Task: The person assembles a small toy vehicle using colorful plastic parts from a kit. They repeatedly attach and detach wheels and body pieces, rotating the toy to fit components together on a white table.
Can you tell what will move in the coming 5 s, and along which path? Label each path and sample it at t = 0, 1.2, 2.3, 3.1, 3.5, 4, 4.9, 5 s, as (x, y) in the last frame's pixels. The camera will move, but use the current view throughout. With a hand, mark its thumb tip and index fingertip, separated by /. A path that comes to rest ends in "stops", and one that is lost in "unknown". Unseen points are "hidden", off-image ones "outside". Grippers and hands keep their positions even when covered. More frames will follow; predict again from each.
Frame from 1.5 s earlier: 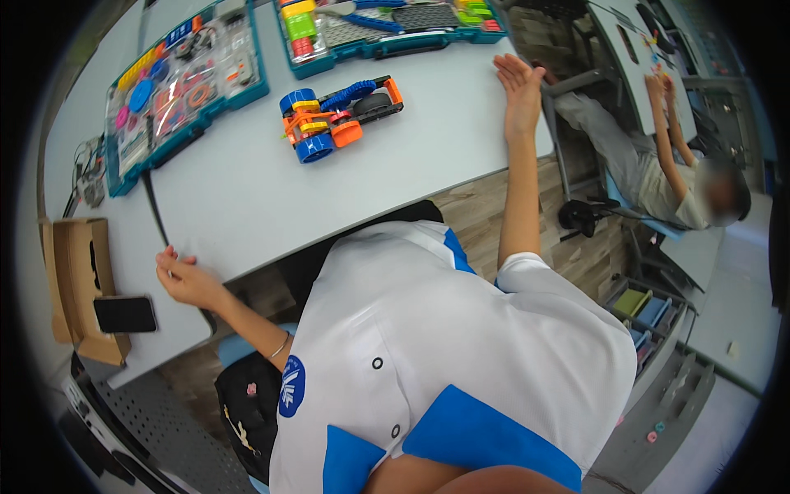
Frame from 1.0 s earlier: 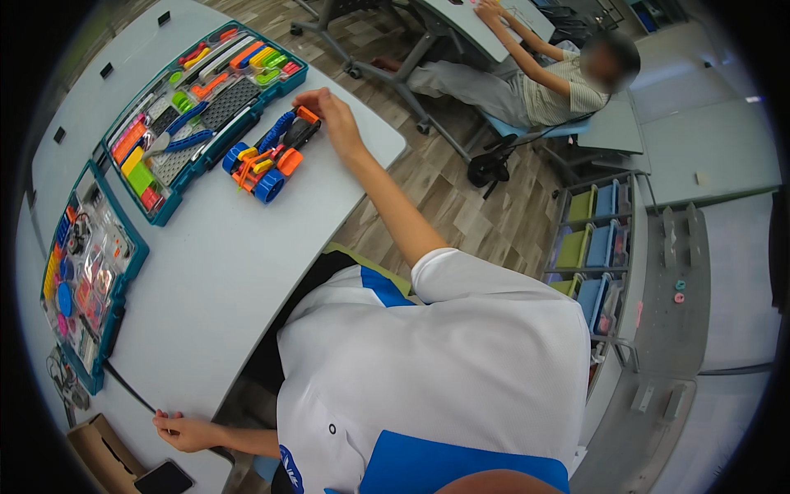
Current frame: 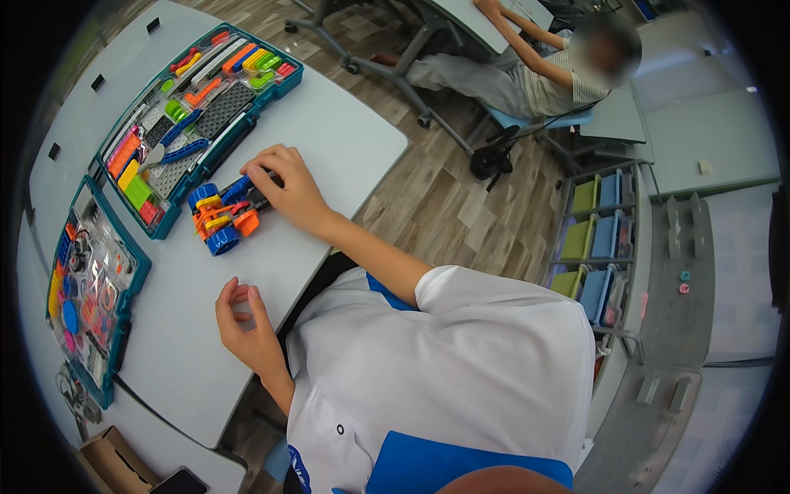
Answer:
orange, blue and black toy vehicle: (235, 207) (200, 303) (199, 318) (165, 395) (160, 405) (160, 408) (148, 436) (145, 435)
left hand: (247, 291)/(233, 280) (209, 336)/(200, 341) (203, 364)/(205, 360) (180, 429)/(181, 432) (176, 435)/(174, 437) (177, 436)/(183, 428) (161, 448)/(156, 440) (158, 446)/(156, 441)
right hand: (253, 172)/(248, 173) (209, 293)/(198, 290) (224, 326)/(197, 298) (181, 387)/(141, 409) (165, 384)/(172, 434) (165, 394)/(169, 433) (149, 417)/(124, 441) (152, 422)/(122, 438)

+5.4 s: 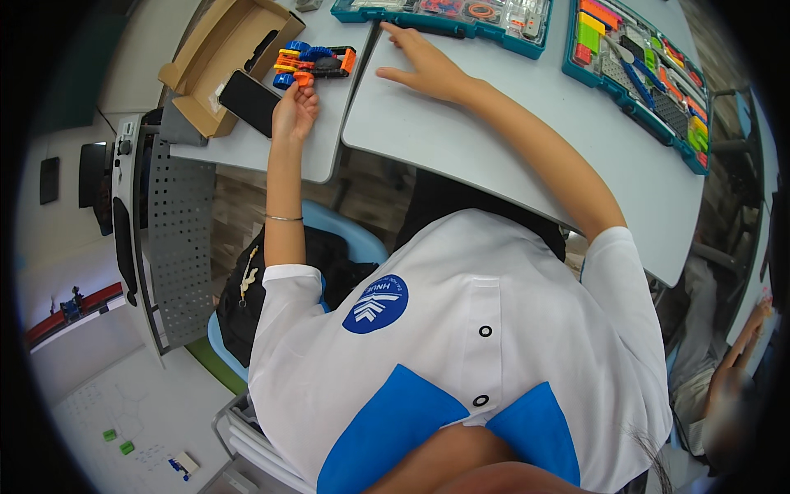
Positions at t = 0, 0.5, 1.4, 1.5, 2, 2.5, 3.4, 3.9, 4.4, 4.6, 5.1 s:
orange, blue and black toy vehicle: (312, 64) (623, 150) (623, 150) (623, 150) (614, 153) (628, 159) (628, 159) (568, 135) (456, 109) (540, 141) (617, 199)
left hand: (295, 82)/(311, 79) (293, 117)/(301, 110) (293, 107)/(294, 102) (298, 106)/(296, 100) (595, 159)/(590, 124) (589, 167)/(587, 121) (557, 119)/(548, 91) (455, 78)/(454, 66) (409, 76)/(411, 71) (484, 93)/(489, 85) (569, 216)/(588, 154)
right hand: (380, 73)/(383, 24) (653, 144)/(644, 128) (719, 204)/(701, 180) (715, 199)/(698, 178) (675, 179)/(658, 172) (711, 224)/(694, 200) (700, 215)/(679, 193) (591, 155)/(618, 137) (585, 146)/(597, 119) (656, 174)/(656, 158) (675, 223)/(648, 201)

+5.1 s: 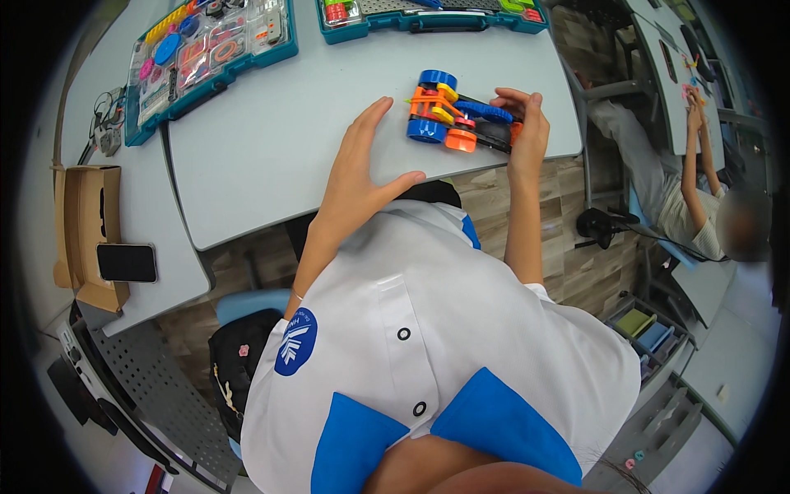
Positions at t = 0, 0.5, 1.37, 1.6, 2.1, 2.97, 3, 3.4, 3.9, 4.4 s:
orange, blue and black toy vehicle: (460, 116) (405, 108) (369, 66) (361, 61) (360, 58) (364, 64) stops
teal case of beams, plates and pliers: (432, 12) (432, 12) (432, 12) (432, 12) outside outside outside outside outside outside
teal case of gears and electronic parts: (206, 53) (206, 53) (206, 53) (206, 53) (206, 53) (206, 53) (206, 53) (206, 53) (206, 53) (202, 38)
left hand: (415, 171)/(391, 103) (362, 112)/(349, 97) (350, 70)/(349, 59) (337, 63)/(338, 59) (345, 57)/(340, 51) (327, 12)/(296, 3) outside outside outside (269, 68)/(235, 48)
right hand: (538, 95)/(498, 94) (483, 60)/(438, 65) (426, 34)/(431, 17) (419, 39)/(429, 6) (417, 28)/(424, 6) (539, 8)/(534, 6) (543, 10)/(539, 6) outside outside outside

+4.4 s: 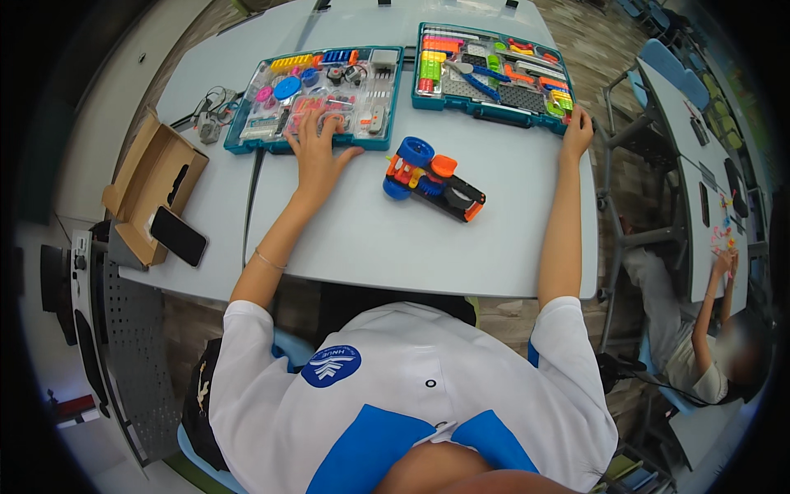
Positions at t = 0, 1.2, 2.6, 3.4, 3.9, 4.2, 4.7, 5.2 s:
orange, blue and black toy vehicle: (433, 183) (433, 183) (433, 183) (425, 182) (447, 151) (445, 139) stops
teal case of beams, plates and pliers: (494, 77) (490, 71) (489, 73) (488, 93) stops
teal case of gears and electronic parts: (317, 98) (321, 106) (316, 60) (319, 73) stops
left hand: (360, 151)/(340, 121) (344, 136)/(321, 128) (349, 80)/(330, 68) (411, 126)/(427, 149) (423, 136)/(433, 136) (412, 122)/(426, 128) (415, 125)/(435, 134) (425, 133)/(428, 124)
right hand: (576, 105)/(572, 106) (571, 97)/(568, 98) (573, 99)/(570, 100) (441, 214)/(446, 159) (474, 160)/(480, 138) (491, 148)/(471, 142) (469, 157)/(463, 152) (493, 146)/(509, 120)

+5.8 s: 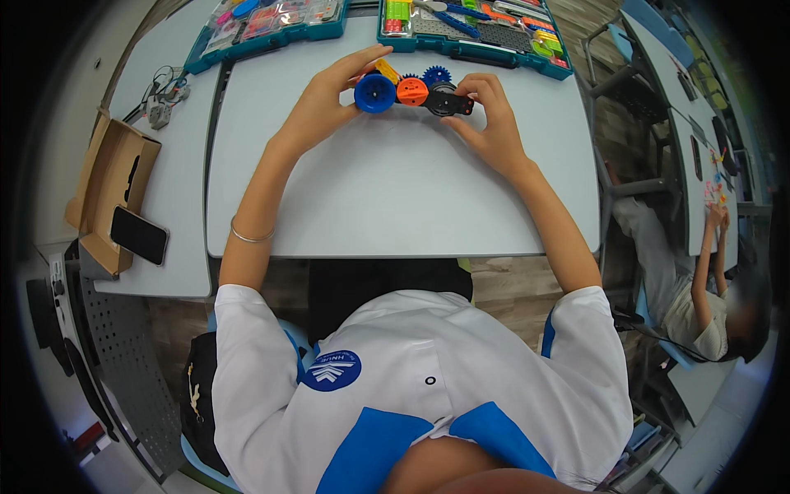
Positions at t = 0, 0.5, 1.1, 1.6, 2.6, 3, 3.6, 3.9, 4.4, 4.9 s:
orange, blue and black toy vehicle: (413, 93) (401, 111) (397, 109) (391, 118) (386, 146) (389, 148) (387, 147) (375, 143) (359, 145) (335, 139)
left hand: (376, 99)/(391, 50) (331, 112)/(330, 93) (390, 140)/(369, 135) (383, 128)/(379, 152) (370, 178)/(383, 176) (374, 187)/(400, 190) (382, 188)/(378, 184) (363, 172)/(372, 187) (335, 169)/(355, 186) (323, 171)/(308, 172)
right hand: (448, 120)/(459, 93) (441, 125)/(453, 96) (430, 140)/(439, 98) (424, 151)/(433, 104) (405, 178)/(386, 168) (405, 185)/(388, 175) (395, 184)/(383, 170) (405, 177)/(386, 143) (386, 174)/(365, 134) (352, 167)/(336, 127)

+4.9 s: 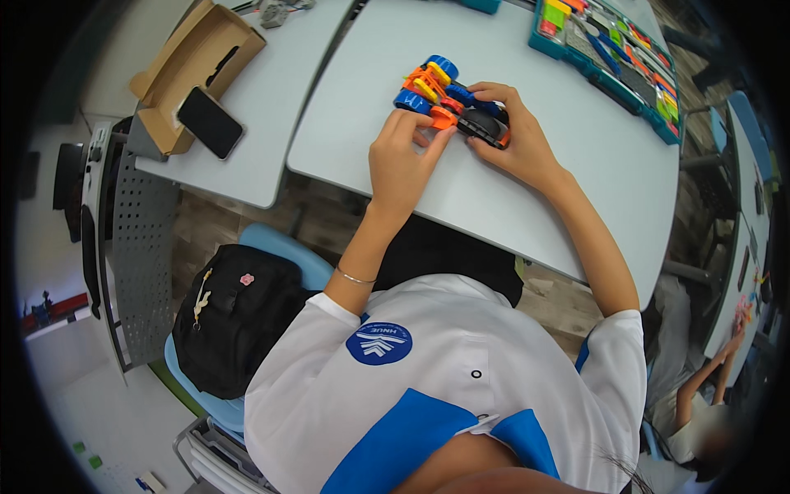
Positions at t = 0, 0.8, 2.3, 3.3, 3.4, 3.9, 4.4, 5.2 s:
orange, blue and black toy vehicle: (449, 105) (331, 94) (325, 103) (304, 133) (306, 129) (304, 127) (307, 90) (277, 69)
left hand: (446, 129)/(431, 124) (320, 105)/(329, 124) (305, 158)/(321, 152) (287, 185)/(308, 181) (286, 182)/(307, 179) (292, 183)/(296, 223) (301, 107)/(298, 110) (259, 80)/(265, 90)
right hand: (476, 138)/(479, 95) (360, 117)/(331, 94) (330, 125)/(323, 106) (314, 154)/(303, 138) (314, 152)/(304, 136) (314, 151)/(305, 135) (313, 112)/(303, 92) (331, 46)/(355, 11)

